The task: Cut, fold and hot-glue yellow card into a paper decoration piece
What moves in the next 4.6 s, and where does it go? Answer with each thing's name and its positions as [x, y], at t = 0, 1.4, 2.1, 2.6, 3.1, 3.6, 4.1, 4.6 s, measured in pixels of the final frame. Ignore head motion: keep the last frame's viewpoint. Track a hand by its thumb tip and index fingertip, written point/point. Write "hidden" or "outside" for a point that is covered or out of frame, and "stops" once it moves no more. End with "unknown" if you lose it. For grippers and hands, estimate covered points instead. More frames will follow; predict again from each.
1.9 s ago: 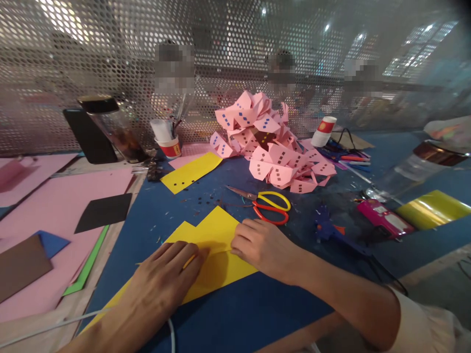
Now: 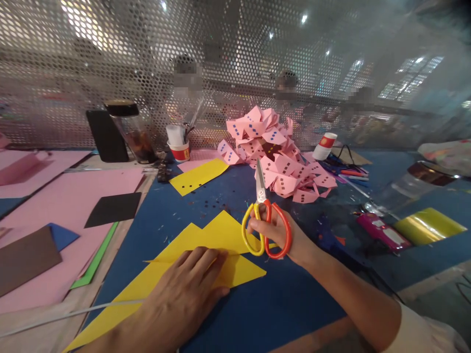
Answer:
scissors with red and yellow handles: [263, 207] [260, 217] [275, 217] [288, 218] [291, 221] [311, 217] [266, 219] [257, 225]
right hand: [251, 221]/[251, 220] [243, 232]/[249, 236] [257, 230]/[263, 236] [268, 229]/[273, 237] [270, 230]/[276, 235] [288, 225]/[295, 229] [244, 231]/[255, 246] [235, 231]/[243, 259]

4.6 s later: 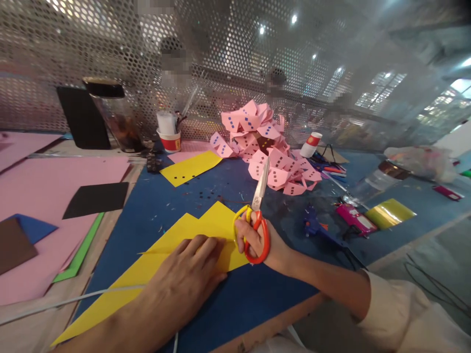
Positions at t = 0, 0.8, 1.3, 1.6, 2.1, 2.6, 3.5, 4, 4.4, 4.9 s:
scissors with red and yellow handles: [255, 211] [251, 203] [263, 204] [264, 205] [268, 202] [248, 201] [245, 202] [236, 202] [230, 203] [227, 202]
yellow card triangle with pleated edge: [216, 224] [209, 222] [216, 222] [218, 224] [217, 225] [214, 219] [214, 219] [212, 220] [208, 224] [207, 225]
left hand: [222, 266]/[224, 251] [219, 268]/[221, 246] [218, 267]/[225, 245] [233, 287]/[235, 251] [256, 311]/[244, 251] [253, 314]/[245, 256] [258, 323]/[248, 256] [260, 320]/[247, 257] stops
right hand: [234, 217]/[241, 243] [232, 210]/[241, 235] [246, 207]/[250, 234] [247, 210]/[247, 228] [247, 209]/[248, 223] [226, 211]/[233, 229] [221, 215]/[231, 226] [215, 214]/[225, 234] [209, 217]/[222, 232] [206, 216]/[221, 233]

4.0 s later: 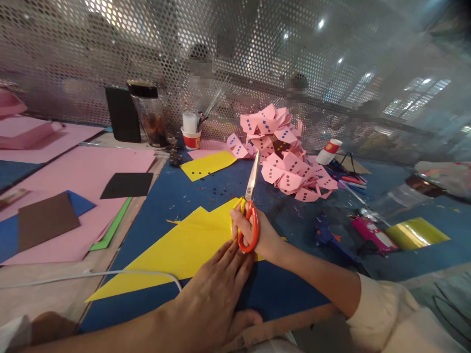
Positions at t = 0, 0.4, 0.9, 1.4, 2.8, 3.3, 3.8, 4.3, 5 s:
scissors with red and yellow handles: [248, 201] [243, 201] [240, 200] [226, 199] [217, 200] [196, 199] [207, 196] [205, 198] [197, 195]
yellow card triangle with pleated edge: [224, 216] [220, 219] [219, 219] [211, 220] [200, 223] [224, 213] [193, 222] [190, 224] [183, 227]
right hand: [227, 210]/[235, 230] [222, 212]/[233, 228] [219, 210]/[231, 229] [207, 210]/[223, 234] [194, 211]/[212, 237] [179, 214]/[203, 233] [185, 207]/[204, 234] [183, 207]/[199, 238] [171, 206]/[189, 235]

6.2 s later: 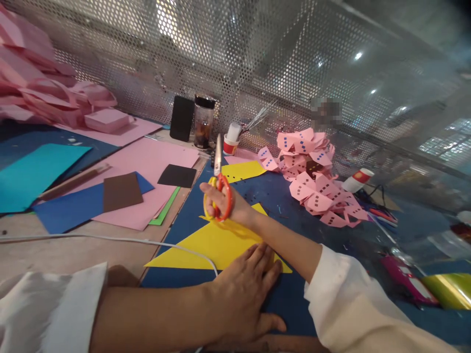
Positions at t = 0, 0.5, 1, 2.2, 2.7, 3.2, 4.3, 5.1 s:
scissors with red and yellow handles: [218, 177] [277, 201] [279, 205] [283, 207] stops
yellow card triangle with pleated edge: [247, 227] [255, 223] [258, 222] [260, 224] [259, 224] [259, 226] [261, 230] [260, 231]
left hand: [292, 328]/[281, 263] [284, 316]/[282, 265] [275, 282]/[279, 252] [244, 233]/[250, 235] [243, 238]/[252, 240] [244, 239]/[249, 243] [249, 240]/[244, 244] [238, 237]/[234, 245]
right hand: [196, 181]/[212, 206] [275, 208]/[284, 209] [283, 220]/[282, 219] [278, 243]/[278, 248] [279, 244]/[275, 249] [276, 245]/[275, 249] [278, 248]/[277, 253] [276, 249]/[279, 253]

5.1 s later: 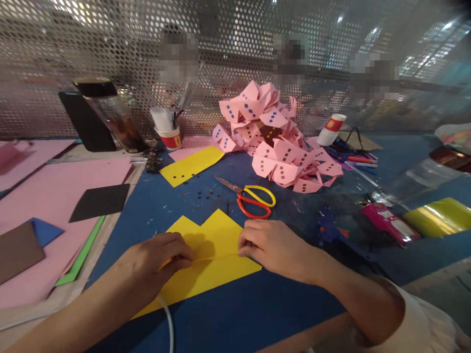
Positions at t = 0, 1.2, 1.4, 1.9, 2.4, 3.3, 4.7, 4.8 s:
left hand: [189, 255]/[188, 264] [184, 255]/[176, 262] [182, 255]/[178, 259] [183, 253]/[174, 261] [184, 254]/[182, 262] [196, 254]/[196, 262] [192, 261]/[203, 261] [192, 261]/[202, 260]
right hand: [240, 249]/[245, 252] [240, 250]/[256, 245] [242, 249]/[255, 245] [242, 249]/[254, 244] [242, 249]/[255, 244] [241, 249]/[256, 244] [249, 211]/[246, 203] [252, 205]/[250, 199]

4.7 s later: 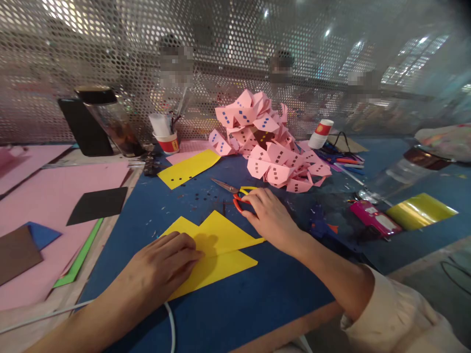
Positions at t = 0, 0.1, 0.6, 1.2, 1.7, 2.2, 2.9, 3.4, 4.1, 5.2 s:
scissors with red and yellow handles: [238, 194] [239, 194] [241, 196] [246, 201] [251, 199] [251, 206] [239, 218] [269, 209] [254, 216] [275, 210]
right hand: [245, 210]/[242, 203] [248, 205]/[246, 199] [254, 204]/[253, 199] [262, 209]/[259, 200] [259, 211]/[263, 201] [226, 232]/[238, 229] [216, 244]/[229, 243] [247, 226]/[258, 228] [228, 235]/[240, 238] [251, 224]/[262, 229]

